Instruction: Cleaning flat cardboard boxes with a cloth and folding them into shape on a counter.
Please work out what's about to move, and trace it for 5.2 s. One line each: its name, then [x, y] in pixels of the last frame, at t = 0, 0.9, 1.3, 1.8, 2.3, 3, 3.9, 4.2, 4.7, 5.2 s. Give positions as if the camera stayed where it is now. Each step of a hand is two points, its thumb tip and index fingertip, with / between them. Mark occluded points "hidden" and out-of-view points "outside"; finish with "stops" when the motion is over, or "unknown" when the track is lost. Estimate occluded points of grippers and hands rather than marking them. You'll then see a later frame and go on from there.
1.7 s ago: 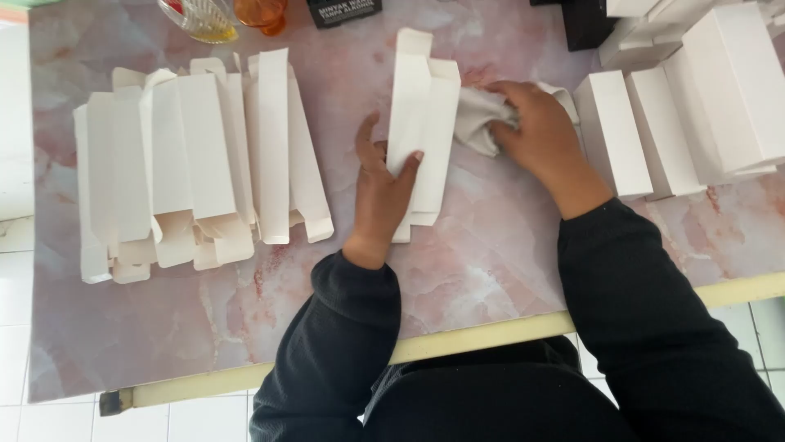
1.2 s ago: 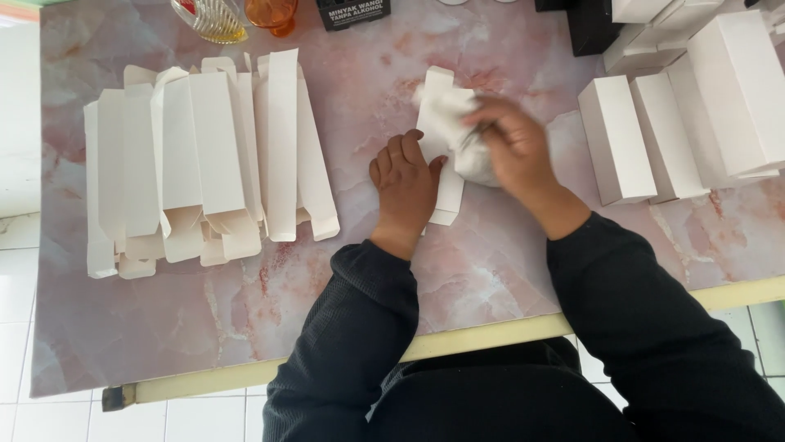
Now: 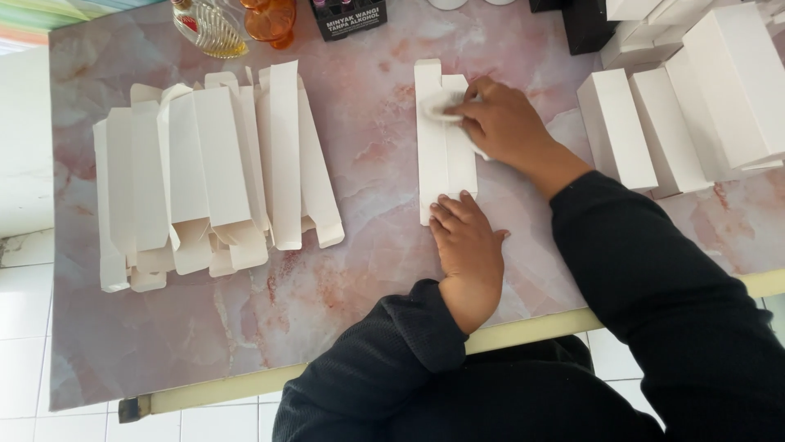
white cardboard box: [445, 145] [456, 140] [453, 147] [455, 142] [456, 141] [455, 140] [455, 127] [465, 112] [464, 140] [466, 146]
white cleaning cloth: [451, 113] [443, 164] [439, 90] [436, 136] [467, 190] [439, 170] [508, 143] [530, 135] [470, 165] [478, 87]
left hand: [501, 236]/[461, 194] [508, 233]/[469, 205] [499, 238]/[465, 206] [499, 240]/[466, 205] [500, 245]/[466, 211] [501, 244]/[465, 211] [501, 203]/[458, 192] [480, 179]/[441, 131] [460, 193]/[445, 149] [476, 206]/[431, 140]
right hand: [462, 120]/[446, 112] [456, 170]/[449, 164] [440, 95]/[440, 91] [432, 139]/[426, 132] [465, 198]/[465, 196] [425, 174]/[426, 169] [489, 126]/[488, 119] [519, 97]/[522, 92] [479, 180]/[481, 178] [473, 95]/[466, 90]

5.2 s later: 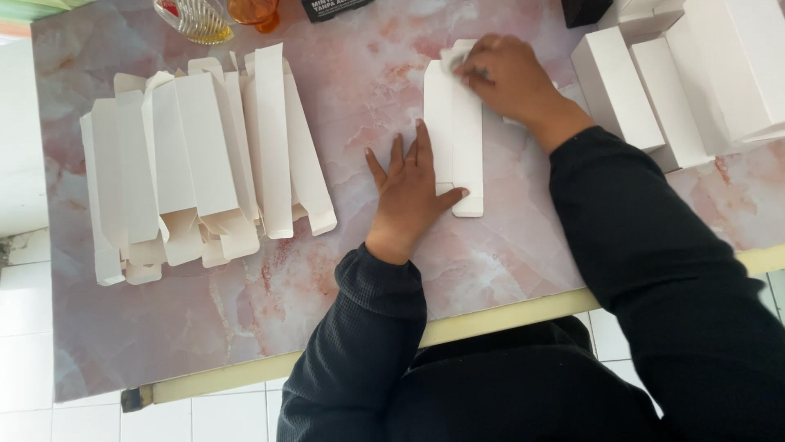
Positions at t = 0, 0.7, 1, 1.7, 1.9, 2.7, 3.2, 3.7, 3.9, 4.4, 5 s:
white cardboard box: [454, 129] [455, 130] [453, 131] [457, 126] [455, 134] [455, 134] [476, 113] [476, 114] [467, 118] stops
white cleaning cloth: [466, 68] [473, 61] [475, 154] [534, 138] [516, 142] [448, 90] [502, 153] [532, 63] [467, 150] [494, 113] [502, 50]
left hand: [466, 190]/[418, 124] [464, 195]/[426, 127] [460, 197]/[416, 122] [469, 198]/[416, 124] [459, 203]/[424, 125] [462, 198]/[412, 127] [475, 187]/[460, 136] [461, 166]/[442, 110] [451, 178]/[415, 126] [471, 185]/[417, 119] [467, 192]/[421, 120]
right hand: [461, 76]/[454, 71] [466, 59]/[457, 54] [463, 162]/[457, 158] [454, 192]/[439, 197] [452, 113]/[437, 112] [428, 96]/[417, 89] [472, 144]/[461, 132] [514, 64]/[510, 35] [461, 163]/[449, 158] [473, 112]/[480, 117] [496, 43]/[488, 33]

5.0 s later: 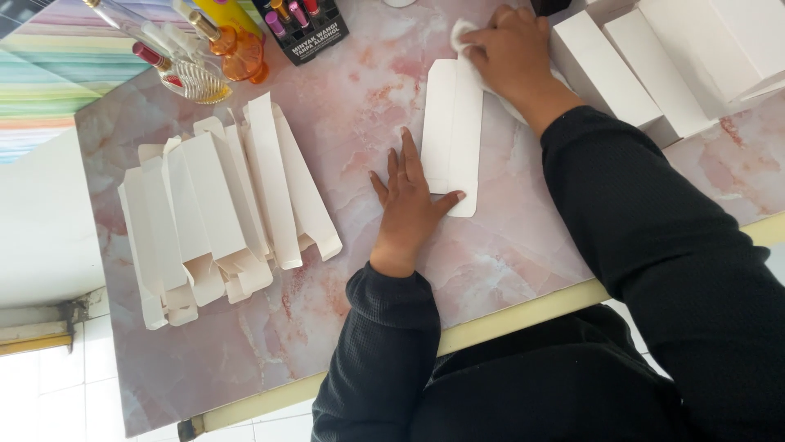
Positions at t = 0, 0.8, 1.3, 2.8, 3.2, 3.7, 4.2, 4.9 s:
white cardboard box: [453, 126] [449, 124] [449, 128] [458, 162] [433, 121] [428, 120] [429, 130] [431, 137]
white cleaning cloth: [476, 52] [478, 167] [493, 175] [475, 156] [471, 79] [471, 141] [498, 93] [494, 141]
left hand: [461, 194]/[403, 134] [477, 217]/[423, 131] [486, 237]/[425, 129] [489, 234]/[424, 133] [468, 191]/[430, 140] [443, 184]/[398, 147] [449, 179]/[408, 140] [442, 230]/[397, 146]
right hand: [468, 46]/[459, 38] [471, 173]/[463, 168] [496, 177]/[482, 178] [455, 163]/[448, 148] [468, 81]/[461, 58] [430, 166]/[416, 161] [425, 102]/[415, 92] [445, 205]/[435, 209]

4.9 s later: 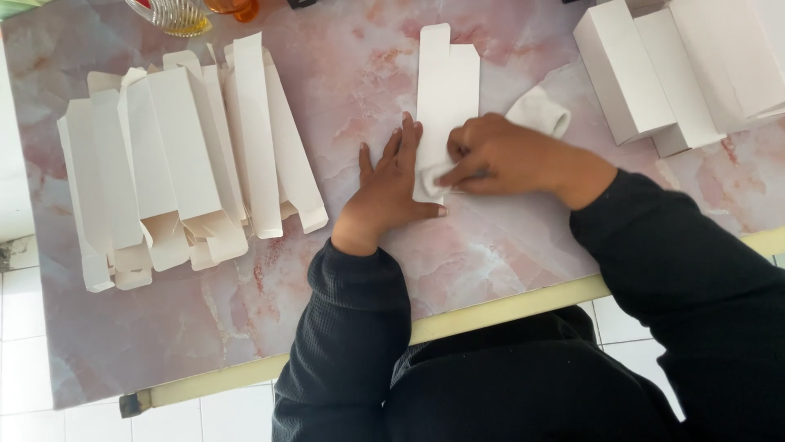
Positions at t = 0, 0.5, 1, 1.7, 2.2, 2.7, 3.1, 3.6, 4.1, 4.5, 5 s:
white cardboard box: [446, 113] [448, 114] [456, 123] [459, 118] [414, 108] [378, 94] [391, 101] [382, 101] [392, 107] [369, 110] [378, 112]
white cleaning cloth: [515, 125] [510, 133] [502, 82] [522, 92] [575, 58] [585, 28] [482, 117] [465, 120] [473, 123] [466, 120] [474, 157]
left hand: [444, 214]/[407, 118] [452, 236]/[414, 120] [460, 200]/[420, 117] [453, 193]/[423, 115] [409, 124]/[404, 94] [409, 125]/[383, 89] [436, 123]/[389, 91] [447, 132]/[386, 92] [395, 119]/[391, 99] [387, 137]/[386, 106] [390, 141]/[391, 110]
right hand: [454, 187]/[441, 190] [476, 169]/[456, 173] [450, 80]/[445, 69] [495, 71]/[492, 60] outside [697, 1]/outside [505, 108]/[497, 92] [465, 124]/[471, 119] [470, 123]/[482, 123] [467, 141]/[465, 95] [464, 144]/[465, 143]

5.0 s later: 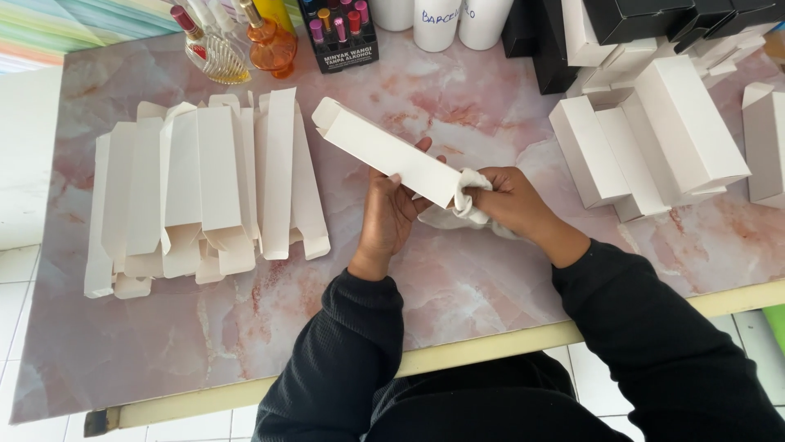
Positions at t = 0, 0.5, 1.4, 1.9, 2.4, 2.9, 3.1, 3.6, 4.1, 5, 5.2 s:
white cardboard box: [390, 156] [373, 152] [377, 166] [393, 154] [375, 158] [393, 156] [403, 160] [384, 145] [464, 203] [419, 175] [401, 172]
white cleaning cloth: [466, 204] [458, 216] [461, 181] [474, 187] [478, 203] [476, 173] [475, 173] [483, 170] [508, 168] [492, 175] [470, 191]
left hand: [398, 180]/[400, 156] [384, 176]/[378, 154] [417, 172]/[378, 154] [443, 180]/[396, 153] [399, 162]/[381, 152] [426, 165]/[399, 152] [444, 171]/[409, 154] [419, 167]/[397, 149] [465, 229]/[465, 181] [439, 183]/[433, 146] [409, 167]/[419, 156]
right hand: [458, 192]/[459, 192] [466, 198]/[468, 179] [460, 196]/[489, 150] [481, 165]/[501, 145] [496, 170]/[504, 161] [467, 204]/[467, 164] [469, 198]/[467, 174] [493, 176]/[504, 135] [498, 184]/[510, 122] [503, 155]/[525, 137] [447, 220]/[468, 176]

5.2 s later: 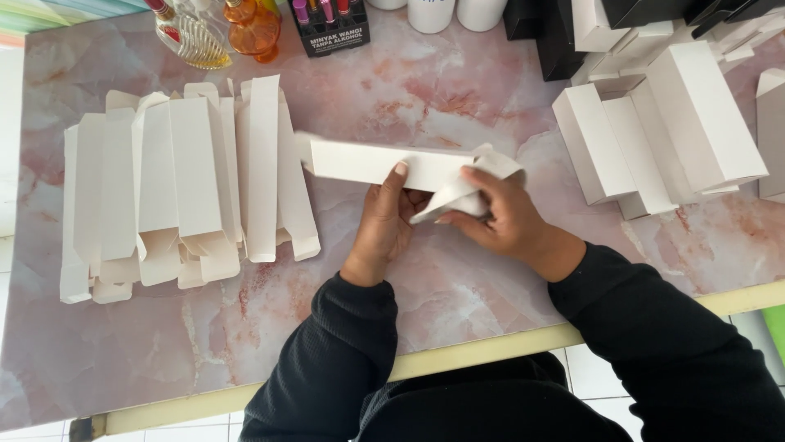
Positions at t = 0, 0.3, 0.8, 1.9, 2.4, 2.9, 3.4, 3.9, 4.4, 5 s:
white cardboard box: [395, 167] [409, 168] [372, 162] [395, 163] [375, 163] [389, 171] [404, 166] [372, 160] [395, 155] [412, 171]
white cleaning cloth: [469, 188] [479, 188] [551, 136] [493, 173] [496, 155] [482, 177] [488, 202] [476, 156] [428, 195] [418, 206]
left hand: [402, 163]/[414, 150] [413, 166]/[420, 156] [369, 161]/[387, 150] [403, 160]/[406, 154] [391, 160]/[386, 151] [430, 180]/[415, 151] [443, 179]/[422, 151] [393, 158]/[382, 153] [351, 160]/[414, 134] [346, 173]/[409, 142]
right hand: [444, 219]/[466, 172] [463, 197]/[471, 171] [581, 104]/[606, 65] [488, 193]/[477, 132] [516, 120]/[530, 109] [597, 131]/[487, 99] [480, 196]/[482, 120] [471, 187]/[459, 138] [453, 303]/[407, 207] [430, 310]/[393, 218]

